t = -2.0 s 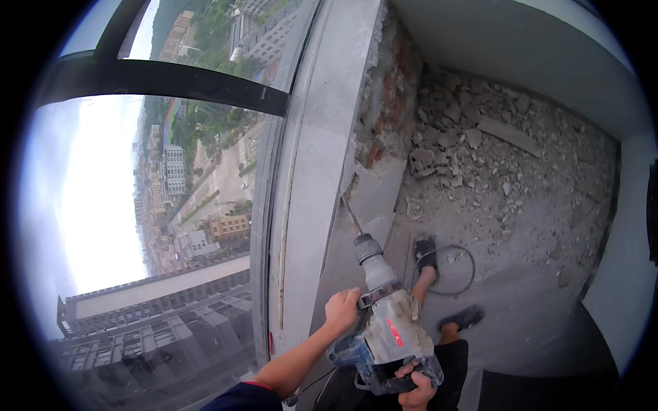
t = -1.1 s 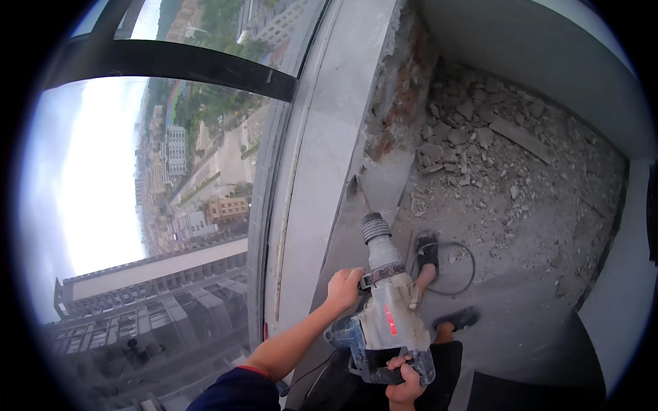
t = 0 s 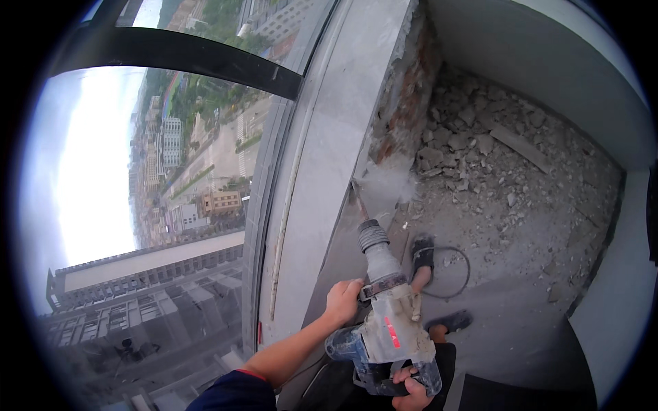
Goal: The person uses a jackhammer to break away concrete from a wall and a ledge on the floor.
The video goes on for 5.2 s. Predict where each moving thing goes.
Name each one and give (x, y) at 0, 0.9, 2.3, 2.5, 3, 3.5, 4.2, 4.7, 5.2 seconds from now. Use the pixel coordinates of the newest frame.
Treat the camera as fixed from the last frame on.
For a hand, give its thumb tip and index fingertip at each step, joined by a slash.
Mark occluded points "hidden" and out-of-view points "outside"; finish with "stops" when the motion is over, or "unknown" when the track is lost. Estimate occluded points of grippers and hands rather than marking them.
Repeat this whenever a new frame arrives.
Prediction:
grey and blue electric jackhammer: (393, 324) (397, 298) (399, 301) (401, 297) (401, 313) (403, 297) (397, 310) (412, 298) (399, 321)
left hand: (359, 281)/(361, 291) (364, 253)/(365, 267) (364, 256)/(365, 268) (367, 250)/(367, 264) (367, 273)/(369, 285) (371, 261)/(376, 269) (361, 271)/(364, 283) (379, 262)/(386, 271) (371, 288)/(384, 296)
right hand: (408, 380)/(406, 373) (418, 360)/(425, 339) (421, 364)/(429, 346) (418, 361)/(413, 354) (424, 372)/(432, 354) (420, 351)/(419, 344) (419, 374)/(421, 361) (433, 357)/(439, 341) (423, 377)/(423, 369)

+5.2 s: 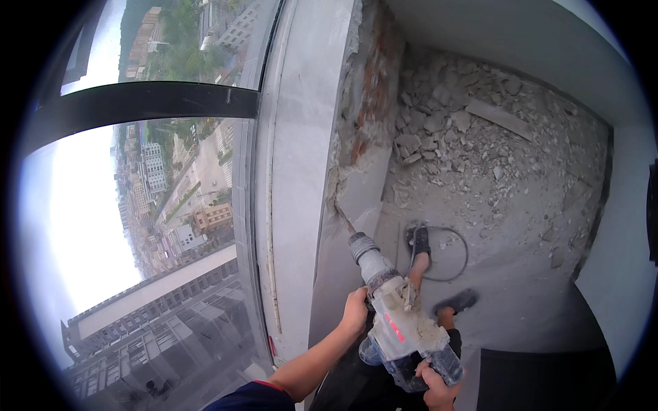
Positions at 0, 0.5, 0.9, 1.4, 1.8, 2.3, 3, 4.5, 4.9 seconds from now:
grey and blue electric jackhammer: (398, 320) (393, 284) (409, 298) (405, 311) (395, 287) (420, 313) (410, 315) (383, 307) (397, 296)
left hand: (366, 289)/(381, 295) (363, 260)/(371, 264) (381, 272)/(394, 278) (371, 284)/(382, 284) (363, 258)/(377, 266) (387, 288)/(400, 289) (378, 288)/(389, 287) (357, 281)/(358, 283) (361, 276)/(362, 278)
right hand: (428, 372)/(427, 365) (418, 332)/(419, 328) (432, 352)/(437, 340) (436, 353)/(434, 349) (417, 331)/(419, 326) (456, 351)/(455, 344) (437, 356)/(438, 347) (412, 343)/(412, 342) (432, 328)/(431, 323)

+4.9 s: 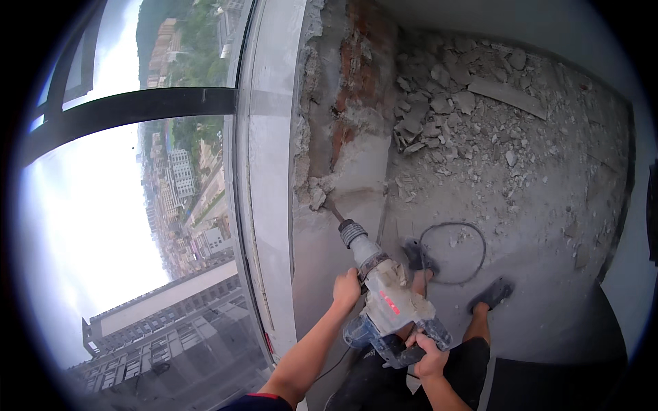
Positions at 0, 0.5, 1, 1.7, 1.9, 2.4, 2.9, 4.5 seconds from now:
grey and blue electric jackhammer: (389, 298) (463, 285) (406, 295) (396, 295) (389, 290) (408, 276) (433, 258) (461, 231)
left hand: (355, 274)/(357, 276) (413, 253)/(412, 276) (362, 270)/(361, 293) (364, 272)/(341, 287) (361, 270)/(335, 276) (379, 254)/(358, 268) (390, 231)/(424, 233) (442, 234)/(454, 219)
right hand: (422, 338)/(422, 331) (503, 326)/(498, 313) (452, 325)/(450, 323) (434, 334)/(433, 333) (421, 334)/(420, 332) (444, 312)/(440, 307) (459, 314)/(464, 301) (554, 275)/(545, 235)

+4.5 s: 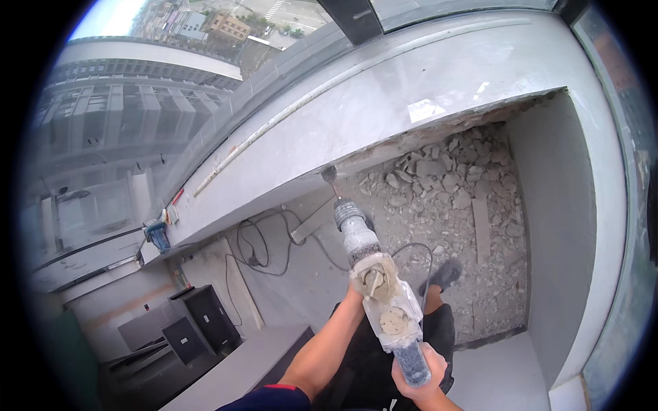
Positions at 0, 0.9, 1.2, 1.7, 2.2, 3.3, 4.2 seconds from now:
grey and blue electric jackhammer: (383, 293) (387, 256) (381, 243) (373, 220) (377, 219) (397, 239) (406, 213)
left hand: (370, 266)/(383, 265) (369, 229)/(386, 231) (378, 224)/(397, 230) (374, 197)/(394, 200) (379, 207)/(397, 209) (402, 217)/(422, 218) (405, 196)/(425, 196)
right hand: (397, 361)/(407, 351) (397, 315)/(406, 302) (383, 304)/(389, 285) (372, 279)/(375, 251) (382, 270)/(384, 248) (382, 299)/(383, 281) (385, 252)/(391, 242)

